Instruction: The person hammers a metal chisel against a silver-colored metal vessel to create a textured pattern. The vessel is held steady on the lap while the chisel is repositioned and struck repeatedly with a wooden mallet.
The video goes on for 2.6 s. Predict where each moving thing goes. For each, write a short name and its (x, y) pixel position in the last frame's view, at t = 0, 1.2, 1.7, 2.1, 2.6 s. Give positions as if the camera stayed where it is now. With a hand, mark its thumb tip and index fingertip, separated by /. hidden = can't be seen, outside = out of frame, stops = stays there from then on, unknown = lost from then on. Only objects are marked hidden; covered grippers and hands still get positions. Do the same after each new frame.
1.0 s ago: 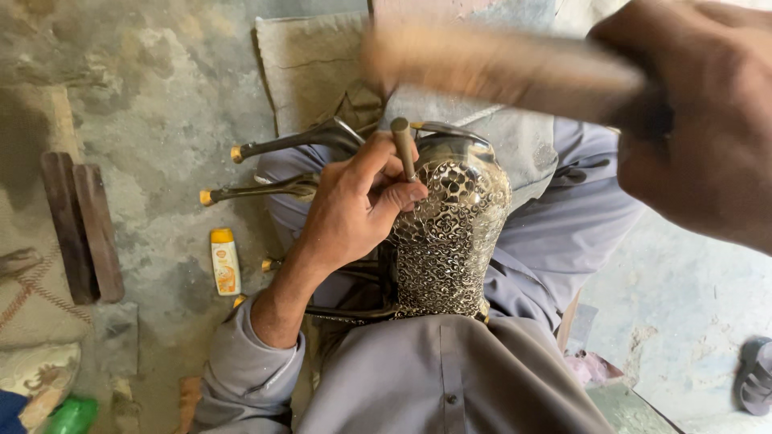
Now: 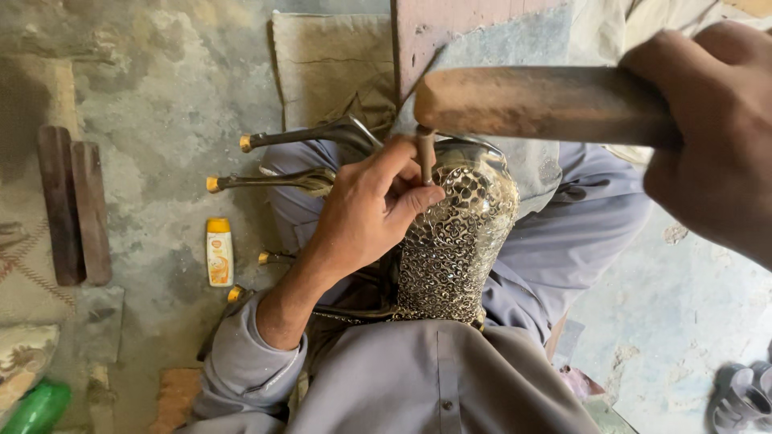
wooden mallet stick: (627, 108) (601, 67) (659, 189) (599, 298) (607, 301)
metal chisel: (426, 159) (393, 169) (402, 191) (359, 272) (399, 298)
engraved metal animal-shaped vessel: (449, 239) (449, 239) (449, 239) (432, 246) (447, 236)
left hand: (442, 188)/(421, 166) (416, 186)/(394, 166) (418, 198)/(396, 184) (357, 285)/(344, 286) (396, 310)/(384, 314)
right hand: (669, 119)/(632, 68) (583, 52)/(558, 35) (615, 170)/(611, 151) (573, 300)/(591, 286) (574, 308)/(583, 297)

